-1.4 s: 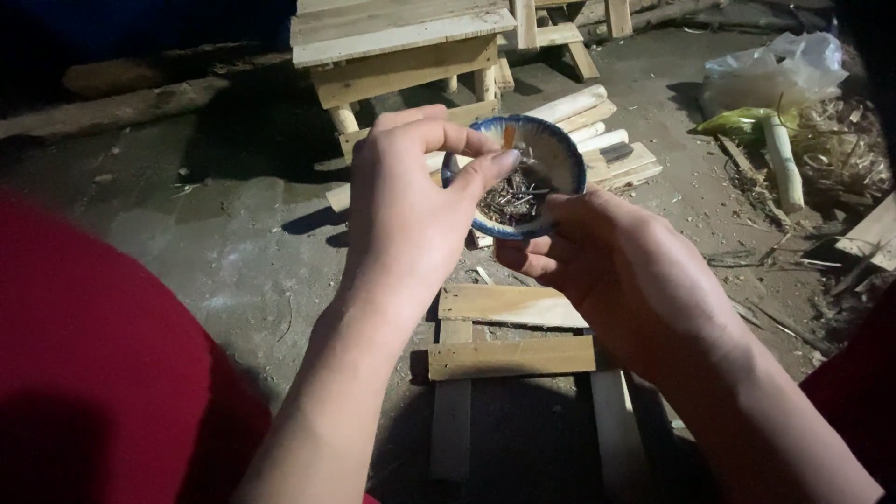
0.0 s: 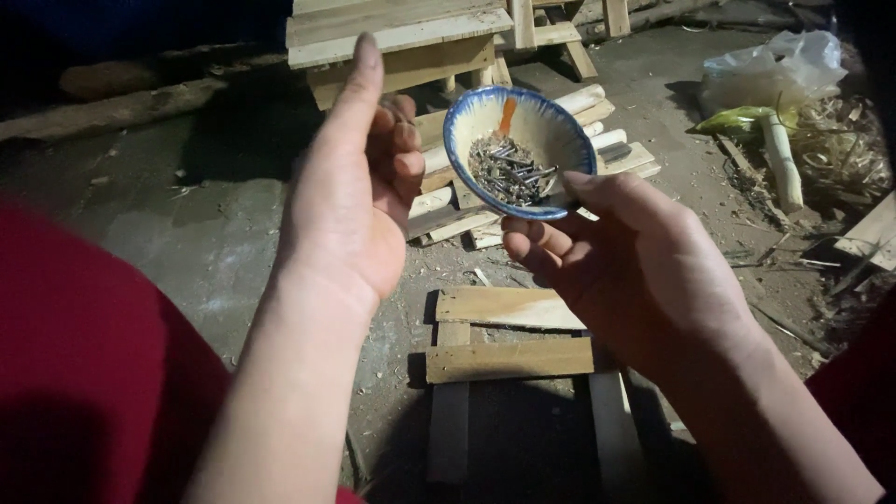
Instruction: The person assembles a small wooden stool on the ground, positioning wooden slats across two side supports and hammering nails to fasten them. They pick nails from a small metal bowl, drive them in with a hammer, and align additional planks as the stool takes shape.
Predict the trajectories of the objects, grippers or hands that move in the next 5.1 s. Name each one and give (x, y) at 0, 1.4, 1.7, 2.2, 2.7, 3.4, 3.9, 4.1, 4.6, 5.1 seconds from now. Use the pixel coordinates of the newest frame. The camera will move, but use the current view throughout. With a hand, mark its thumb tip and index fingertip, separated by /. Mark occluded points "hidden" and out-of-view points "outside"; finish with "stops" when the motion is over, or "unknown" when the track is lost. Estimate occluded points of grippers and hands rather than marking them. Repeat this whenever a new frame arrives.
small blue-rimmed bowl of nails: (519, 154) (522, 161) (524, 161) (518, 171) (508, 174) (522, 174) (521, 175) (509, 177) stops
small metal nails: (392, 109) hidden hidden hidden hidden hidden hidden (493, 152) (459, 89) (385, 32)
left hand: (360, 61)/(397, 106) (456, 159)/(497, 173) (463, 168)/(491, 170) (513, 218)/(486, 205) (483, 163)/(466, 177) (502, 202)/(490, 208) (498, 189)/(487, 202) (490, 165)/(473, 176) (452, 102)/(456, 96) (361, 51)/(400, 17)
right hand: (584, 188)/(551, 172) (577, 180)/(535, 175) (578, 177)/(533, 172) (570, 178)/(518, 197) (575, 192)/(539, 200) (572, 193)/(527, 205) (578, 192)/(524, 204) (579, 194)/(540, 205) stops

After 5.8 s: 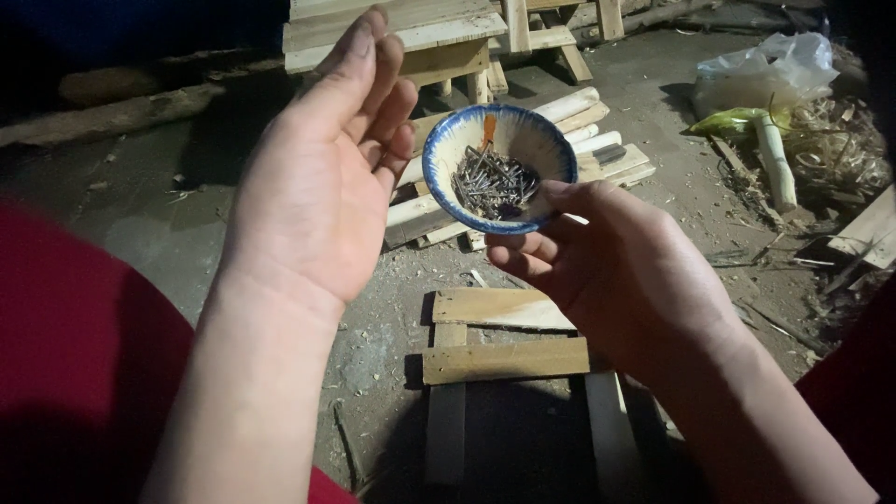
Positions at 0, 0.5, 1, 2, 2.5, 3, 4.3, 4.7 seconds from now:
small blue-rimmed bowl of nails: (500, 169) (564, 177) (730, 363) (725, 358) stops
brown wooden slat: (510, 360) (510, 360) (510, 360) (503, 349) (505, 342) (506, 343) (496, 346) (498, 346)
left hand: (348, 55)/(386, 31) (366, 120)/(363, 104) (387, 294)/(389, 292) (418, 343)/(418, 351) (421, 338)/(422, 347) (429, 331)/(429, 330) (441, 331)/(437, 329) (447, 334)/(447, 333)
right hand: (568, 192)/(536, 196) (616, 213)/(575, 205) (703, 408)/(734, 408) (538, 378)/(526, 378) (536, 370)/(528, 369) stops

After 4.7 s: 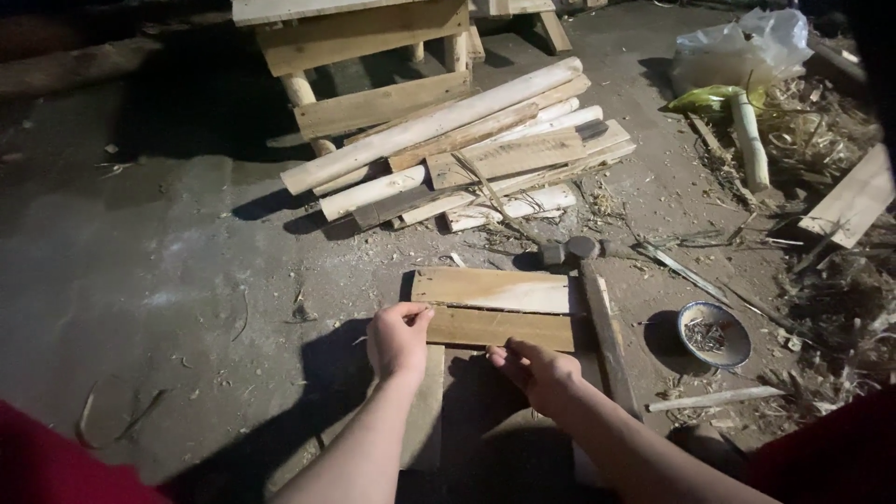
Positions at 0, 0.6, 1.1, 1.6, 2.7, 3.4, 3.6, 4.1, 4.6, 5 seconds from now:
hammer with wooden handle: (605, 322) (605, 322) (605, 322) (605, 322) (618, 308) (486, 288) (466, 292) (456, 302) (466, 289) (511, 275)
brown wooden slat: (501, 329) (503, 329) (503, 329) (506, 330) (525, 332) (524, 330) (529, 332) (554, 336) (557, 331) (507, 327)
right hand: (521, 346)/(515, 349) (521, 346)/(517, 348) (523, 345)/(514, 349) (522, 347)/(516, 350) (587, 292)/(605, 299) (485, 309)/(496, 312) (466, 317)/(480, 313) (459, 326)/(470, 320) (464, 311)/(482, 313) (505, 295)/(520, 303)

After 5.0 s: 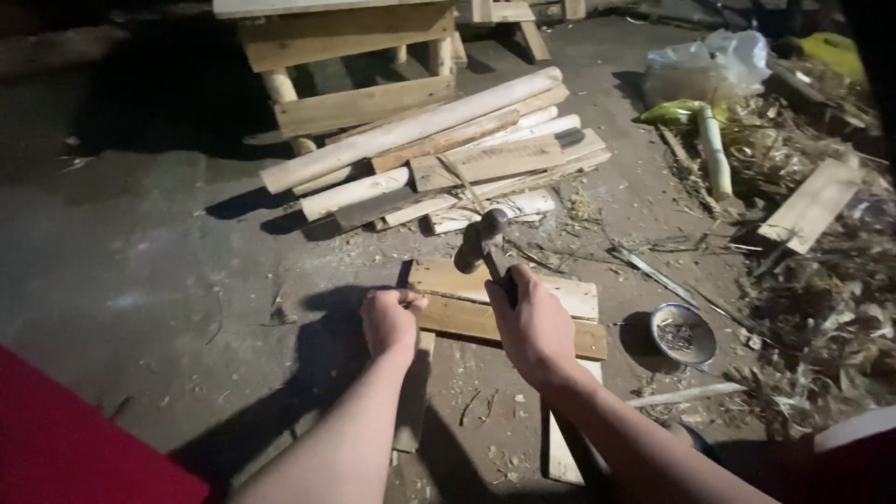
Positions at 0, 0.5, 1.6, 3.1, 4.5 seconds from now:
hammer with wooden handle: (494, 269) (468, 284) (454, 281) (435, 270) (527, 252)
brown wooden slat: (487, 323) (552, 331) (543, 325) (545, 324) (500, 319)
left hand: (420, 305)/(419, 301) (431, 302)/(429, 299) (405, 302)/(404, 299) (402, 297)/(387, 310) (409, 299)/(400, 307)
right hand: (488, 289)/(502, 298) (460, 305)/(474, 304) (454, 303)/(469, 297) (443, 298)/(461, 300) (524, 274)/(538, 287)

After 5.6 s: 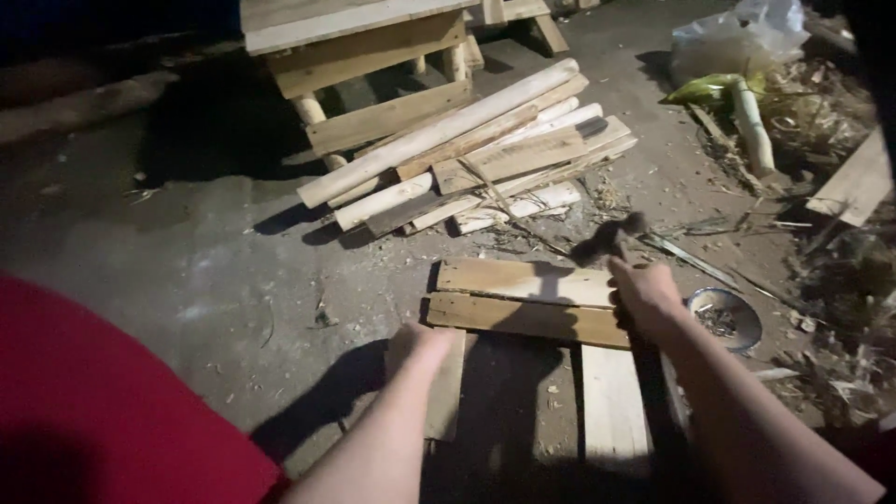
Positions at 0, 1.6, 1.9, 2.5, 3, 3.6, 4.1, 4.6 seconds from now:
hammer with wooden handle: (630, 287) (647, 328) stops
brown wooden slat: (529, 319) (528, 303) (551, 302) (541, 316) (541, 319) (539, 315) (543, 319) (535, 318)
left hand: (444, 335)/(425, 340) (428, 380)/(405, 356) (448, 376)/(430, 359) (457, 298)/(435, 300) (459, 306)/(426, 313) (441, 278)/(417, 301) (463, 296)/(430, 308) (465, 304)/(428, 311)
right hand: (612, 265)/(615, 289) (465, 364)/(463, 375) (461, 338)/(463, 339) (452, 374)/(461, 366) (453, 377)/(461, 370) (467, 325)/(462, 336) (517, 315)/(510, 315) (513, 315)/(504, 317)

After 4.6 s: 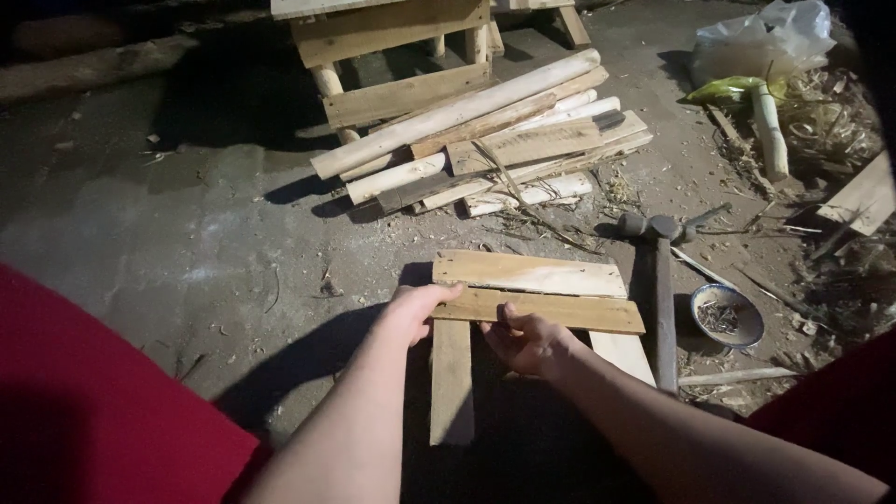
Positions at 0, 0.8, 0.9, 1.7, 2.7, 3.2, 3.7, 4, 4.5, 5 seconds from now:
brown wooden slat: (538, 309) (503, 300) (500, 299) (498, 300) (501, 287) stops
wooden frame of pale slat and two supports: (529, 274) (495, 264) (492, 264) (491, 265) (497, 251) (495, 256) stops
left hand: (471, 289)/(432, 295) (412, 288)/(396, 306) (406, 290)/(392, 306) (395, 279)/(389, 301) (418, 272)/(391, 282) (414, 279)/(388, 294) (412, 282)/(387, 299) (414, 282)/(393, 296) (409, 295)/(402, 290) (410, 300)/(398, 293)
right hand: (515, 305)/(507, 306) (536, 288)/(536, 303) (576, 260)/(576, 277) (589, 312)/(601, 316) (601, 298)/(595, 295) (595, 294)/(593, 285) (599, 287)/(599, 301) (598, 290)/(606, 306) (595, 289)/(605, 282) (614, 299)/(614, 299)

